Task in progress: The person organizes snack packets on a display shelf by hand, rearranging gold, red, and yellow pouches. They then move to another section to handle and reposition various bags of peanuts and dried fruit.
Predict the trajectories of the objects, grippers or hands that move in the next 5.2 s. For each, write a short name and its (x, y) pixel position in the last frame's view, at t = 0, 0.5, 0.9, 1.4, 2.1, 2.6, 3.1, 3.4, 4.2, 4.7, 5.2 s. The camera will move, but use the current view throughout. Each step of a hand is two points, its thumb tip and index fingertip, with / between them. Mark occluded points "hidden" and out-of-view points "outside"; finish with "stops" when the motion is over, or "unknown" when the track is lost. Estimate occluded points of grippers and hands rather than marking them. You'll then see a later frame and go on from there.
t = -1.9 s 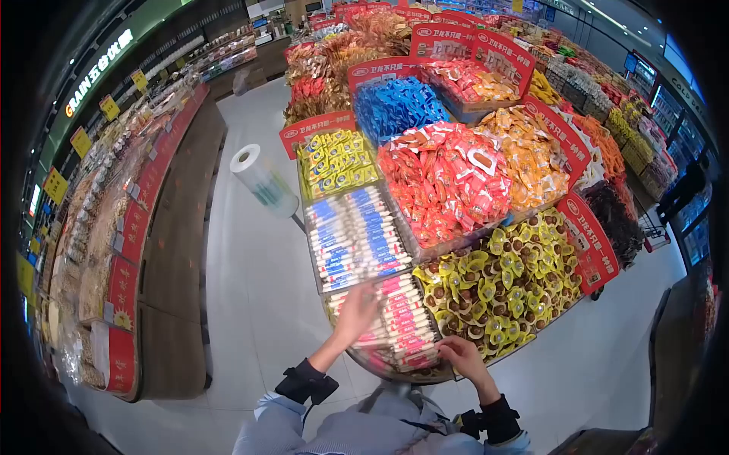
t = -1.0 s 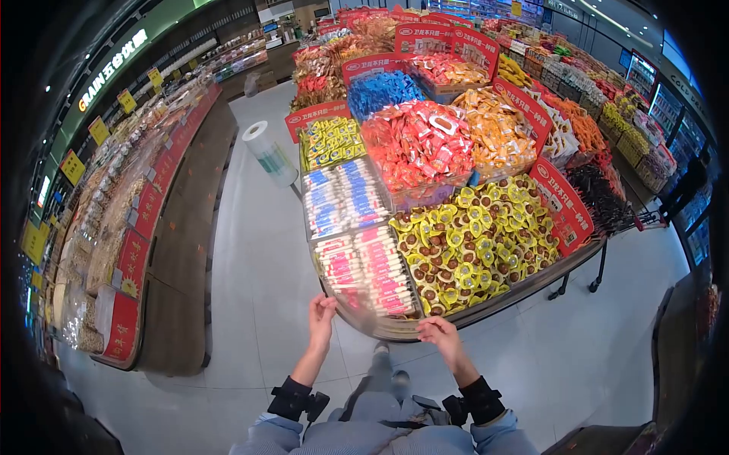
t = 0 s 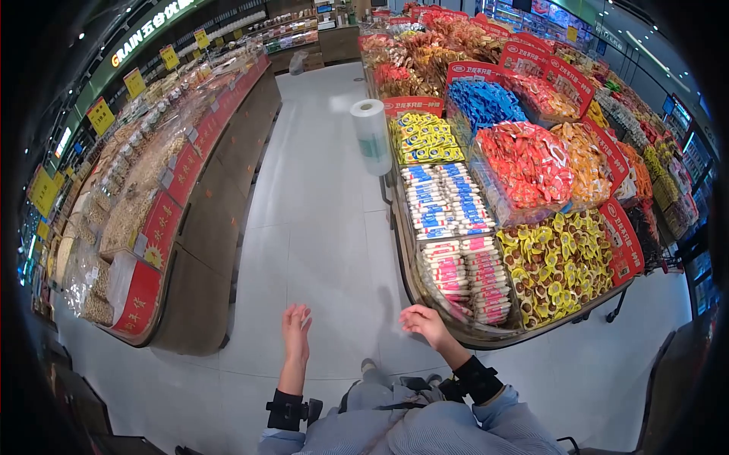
gold snack packet: hidden hidden hidden hidden hidden hidden hidden (393, 83) (405, 65) (401, 75) (394, 71)
left hand: (298, 309)/(294, 304) (255, 290)/(256, 289) (258, 224)/(259, 224) (258, 176)/(259, 176) (262, 126)/(263, 128) (297, 102)/(299, 103) (343, 85)/(345, 86) (360, 81)/(363, 83) (380, 69)/(385, 67) (382, 92)/(393, 92) (379, 92)/(391, 91)
right hand: (408, 313)/(401, 314) (344, 269)/(341, 268) (329, 196)/(326, 196) (308, 151)/(305, 151) (309, 119)/(307, 119) (335, 92)/(334, 91) (379, 70)/(382, 68) (391, 83)/(394, 82) (409, 63)/(410, 64) (403, 75)/(405, 74) (398, 70)/(400, 70)

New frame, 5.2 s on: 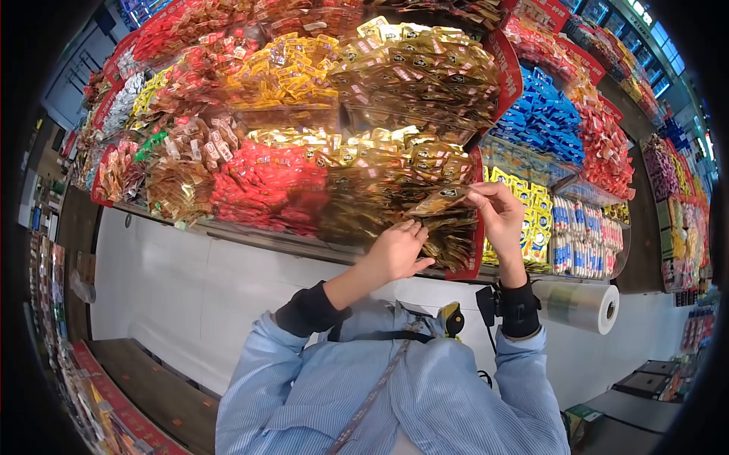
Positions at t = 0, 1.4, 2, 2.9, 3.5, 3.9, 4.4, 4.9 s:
gold snack packet: (440, 201) (440, 216) (442, 200) (424, 215) (426, 219) hidden hidden hidden
left hand: (430, 261)/(422, 228) (432, 256)/(434, 224) (430, 260)/(433, 226) (430, 264)/(434, 226) (430, 263)/(432, 226) (430, 262)/(433, 225) (430, 264)/(431, 229) (434, 263)/(437, 226)
right hand: (472, 195)/(471, 191) (453, 216)/(451, 213) (461, 182)/(462, 182) (442, 216)/(443, 212) (441, 220)/(439, 219) (444, 216)/(442, 213) (437, 225)/(437, 223) (449, 261)/(447, 248)

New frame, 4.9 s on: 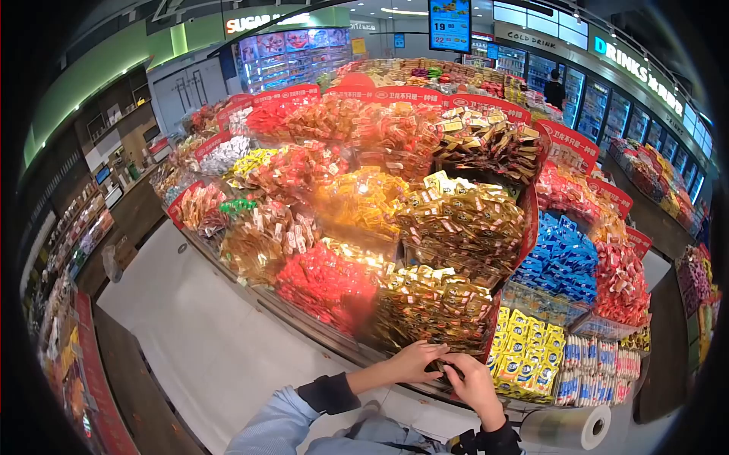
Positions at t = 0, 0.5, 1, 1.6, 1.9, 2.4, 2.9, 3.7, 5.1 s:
left hand: (439, 375)/(449, 347) (429, 368)/(438, 341) (322, 342)/(327, 324) (242, 307)/(246, 298) (253, 300)/(257, 290) (232, 286)/(234, 279) (167, 286)/(168, 281) (146, 270)/(147, 266) (155, 221)/(157, 219)
right hand: (447, 369)/(448, 359) (431, 375)/(426, 363) (345, 351)/(340, 343) (273, 322)/(271, 316) (277, 312)/(274, 306) (256, 296)/(252, 291) (201, 285)/(201, 284) (172, 259)/(172, 258) (174, 207)/(174, 202)

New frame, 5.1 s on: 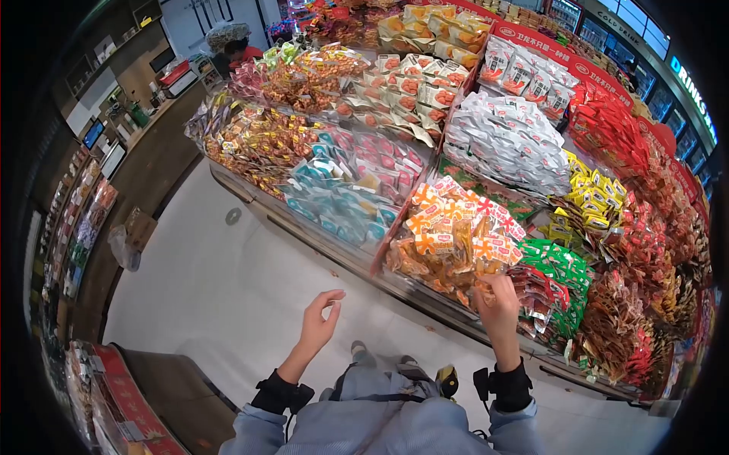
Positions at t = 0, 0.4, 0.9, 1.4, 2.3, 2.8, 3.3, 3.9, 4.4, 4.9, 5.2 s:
left hand: (337, 303)/(341, 292) (303, 288)/(308, 278) (272, 279)/(276, 269) (269, 246)/(271, 236) (294, 212)/(297, 202) (285, 173)/(287, 163) (298, 171)/(296, 169) (306, 173)/(306, 169) (302, 165)/(303, 159) (302, 146)/(307, 141) (298, 141)/(302, 140)
right hand: (473, 291)/(481, 282) (388, 292)/(389, 282) (335, 271)/(333, 264) (344, 227)/(339, 218) (374, 211)/(365, 202) (359, 203)/(350, 195) (358, 200)/(355, 190) (361, 200)/(358, 191) (359, 202)/(356, 193) (362, 204)/(358, 194) (365, 206)/(362, 197)

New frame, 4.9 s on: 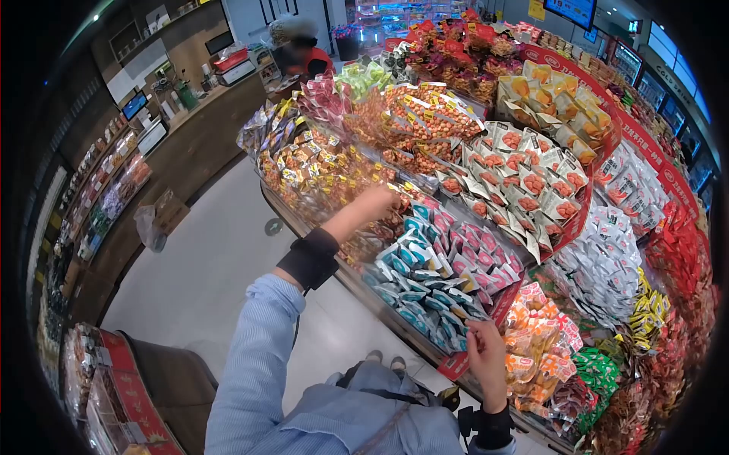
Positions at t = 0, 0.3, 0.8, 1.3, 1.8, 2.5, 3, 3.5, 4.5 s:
clear bag of peanuts: hidden hidden hidden (377, 110) (377, 109) (391, 122) (386, 122) (390, 125) hidden
left hand: (390, 213)/(397, 208) (386, 205)/(390, 203) (401, 190)/(400, 184) (365, 90)/(376, 75) (375, 98)/(380, 94) (381, 108)/(383, 106) (374, 109)/(372, 105) (372, 115)/(376, 115) (460, 120)/(460, 119)
right hand: (471, 335)/(469, 324) (472, 337)/(472, 327) (478, 332)/(477, 320) (495, 328)/(495, 318) (494, 324)/(495, 314) (489, 322)/(488, 313) (490, 321)/(488, 313) (489, 321)/(488, 312) (504, 349)/(505, 342)

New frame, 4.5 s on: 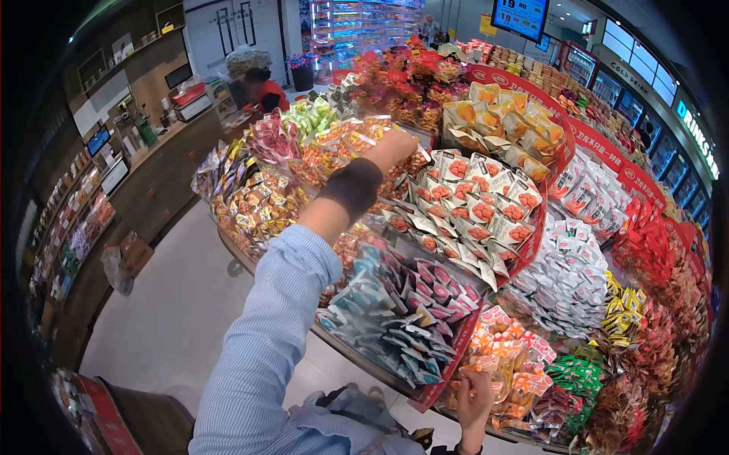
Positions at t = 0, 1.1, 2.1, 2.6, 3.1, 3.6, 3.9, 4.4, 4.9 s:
left hand: (403, 155)/(404, 153) (405, 321)/(413, 315) (298, 375)/(292, 360) (309, 394)/(307, 381) (362, 409)/(364, 396) (267, 372)/(266, 359) (214, 314)/(214, 303) (226, 201)/(228, 190) (242, 111)/(246, 104)
right hand: (466, 380)/(466, 373) (455, 388)/(453, 382) (371, 395)/(367, 389) (370, 421)/(367, 415) (409, 435)/(407, 430) (316, 386)/(313, 380) (254, 321)/(253, 316) (273, 255)/(273, 247) (267, 159)/(267, 152)

